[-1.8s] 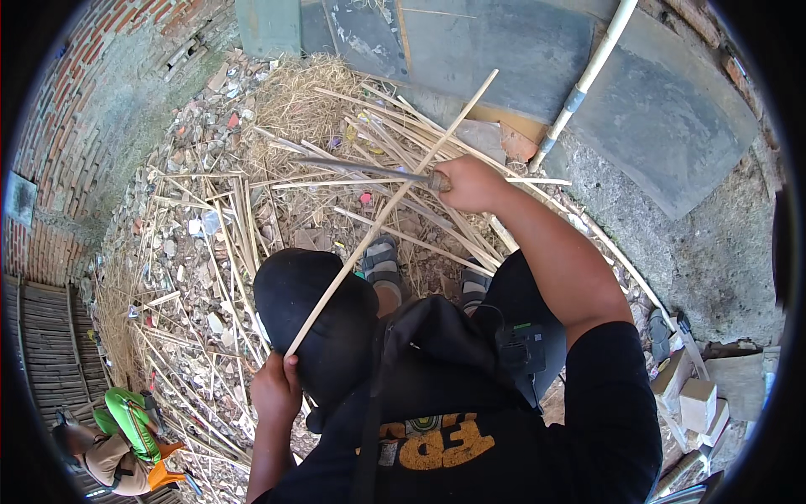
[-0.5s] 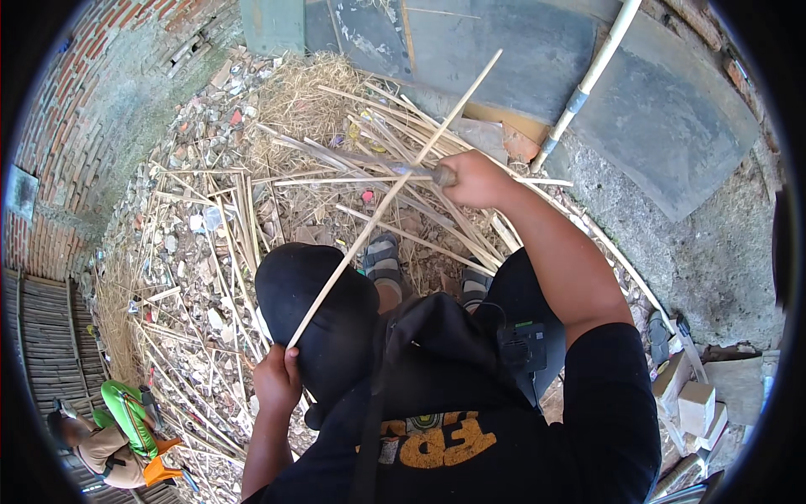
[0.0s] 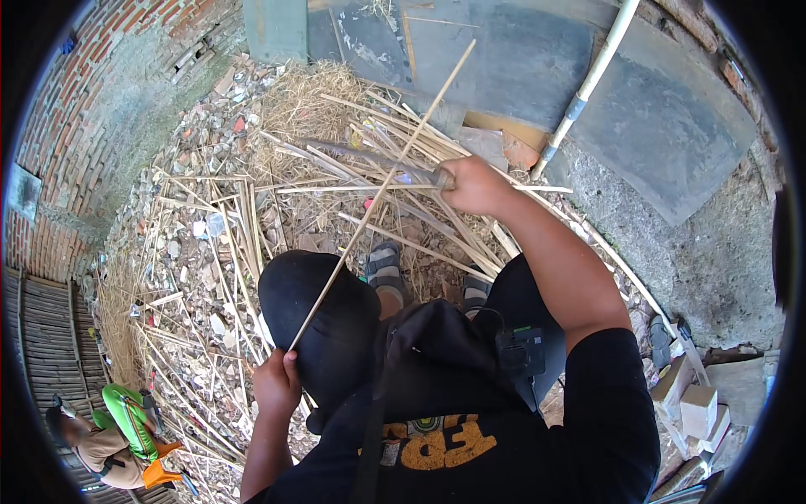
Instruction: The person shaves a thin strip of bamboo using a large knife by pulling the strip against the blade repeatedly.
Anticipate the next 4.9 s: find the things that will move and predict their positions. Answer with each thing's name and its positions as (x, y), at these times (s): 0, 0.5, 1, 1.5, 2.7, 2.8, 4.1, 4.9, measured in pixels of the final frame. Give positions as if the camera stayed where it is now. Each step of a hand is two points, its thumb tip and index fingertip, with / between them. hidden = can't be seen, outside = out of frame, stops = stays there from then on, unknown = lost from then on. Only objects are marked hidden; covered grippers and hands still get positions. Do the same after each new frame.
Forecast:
thin bamboo strip: (383, 189) (396, 200) (400, 208) (400, 209) (399, 195) (399, 197) (396, 208) (397, 203)
large knife with wooden handle: (382, 160) (370, 206) (422, 155) (400, 158) (384, 180) (371, 197) (404, 110) (394, 144)
left hand: (292, 350)/(286, 365) (294, 354)/(287, 369) (295, 351)/(288, 366) (296, 353)/(287, 367) (294, 354)/(288, 368) (294, 354)/(287, 368) (274, 371)/(264, 374) (293, 356)/(285, 360)
right hand: (446, 195)/(441, 182) (446, 214)/(443, 200) (460, 183)/(458, 175) (459, 190)/(455, 176) (451, 198)/(447, 182) (447, 206)/(443, 190) (433, 195)/(427, 183) (435, 197)/(438, 185)

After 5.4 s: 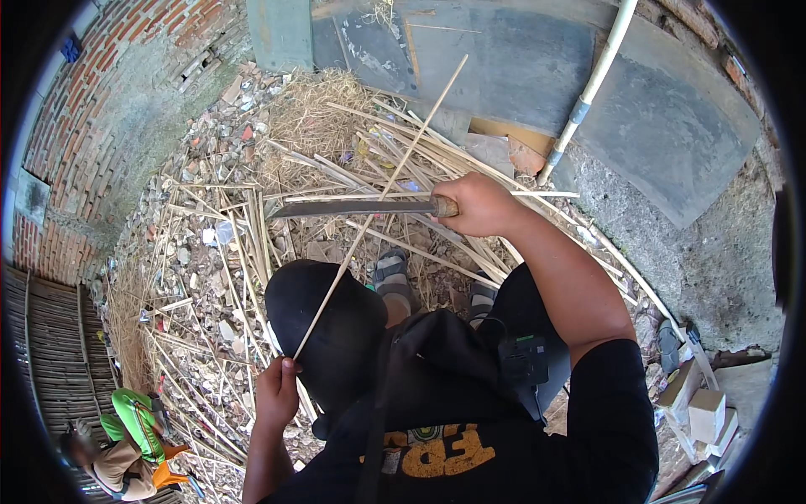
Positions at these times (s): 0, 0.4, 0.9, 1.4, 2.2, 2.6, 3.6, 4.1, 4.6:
thin bamboo strip: (379, 203) (380, 205) (393, 216) (389, 219) (383, 220) (398, 231) (399, 220) stops
large knife with wooden handle: (369, 207) (376, 210) (377, 201) (371, 220) (402, 186) (404, 187) (400, 179) (400, 167) (381, 208)
right hand: (439, 221)/(440, 203) (442, 223)/(442, 205) (438, 225)/(439, 213) (438, 219)/(436, 206) (460, 213)/(456, 204) (462, 210)/(459, 200) (457, 205)/(457, 193) (462, 201)/(458, 187) (454, 215)/(451, 205)

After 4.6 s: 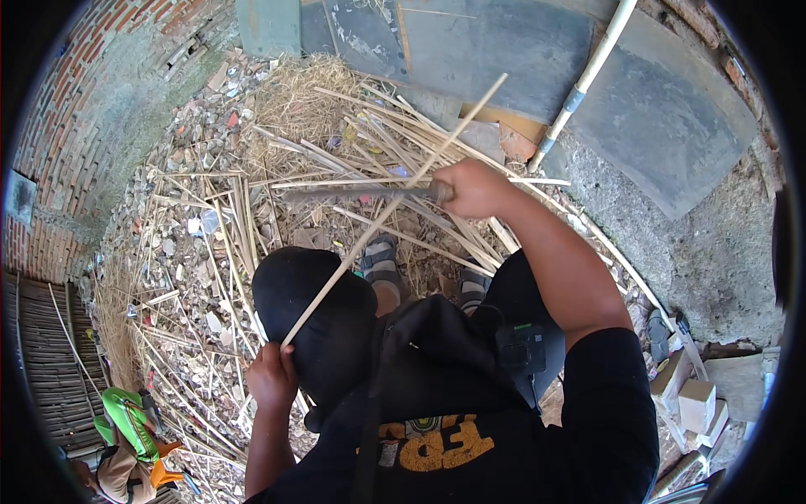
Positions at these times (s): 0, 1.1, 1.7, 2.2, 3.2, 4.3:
thin bamboo strip: (393, 205) (391, 200) (392, 198) (377, 172) (389, 196) (268, 163)
large knife with wooden handle: (374, 192) (390, 176) (429, 136) (433, 89) (375, 171) (392, 130)
left hand: (287, 343)/(280, 354) (287, 342)/(279, 353) (286, 343)/(278, 354) (283, 343)/(280, 356) (270, 352)/(273, 357) (254, 354)/(263, 350)
right hand: (450, 200)/(446, 189) (452, 190)/(449, 175) (464, 168)/(466, 158) (474, 153)/(477, 138) (453, 184)/(452, 172) (454, 167)/(461, 154)

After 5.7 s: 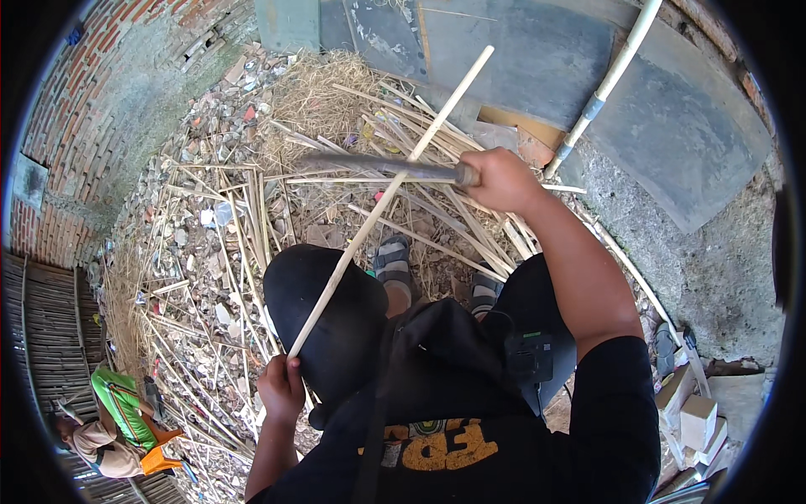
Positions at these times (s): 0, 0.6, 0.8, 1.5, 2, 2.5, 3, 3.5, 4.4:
thin bamboo strip: (389, 194) (389, 195) (387, 195) (399, 198) (388, 195) (377, 187) (400, 207) stops
large knife with wooden handle: (397, 168) (396, 162) (399, 164) (383, 185) (388, 173) (394, 176) (380, 188) (376, 210) (427, 143)
right hand: (468, 187)/(465, 171) (465, 189)/(465, 175) (462, 191)/(466, 178) (459, 203)/(458, 187) (457, 198)/(461, 180) (461, 199)/(465, 185) (450, 214)/(447, 196) (452, 216)/(452, 199) (456, 189)/(460, 177)

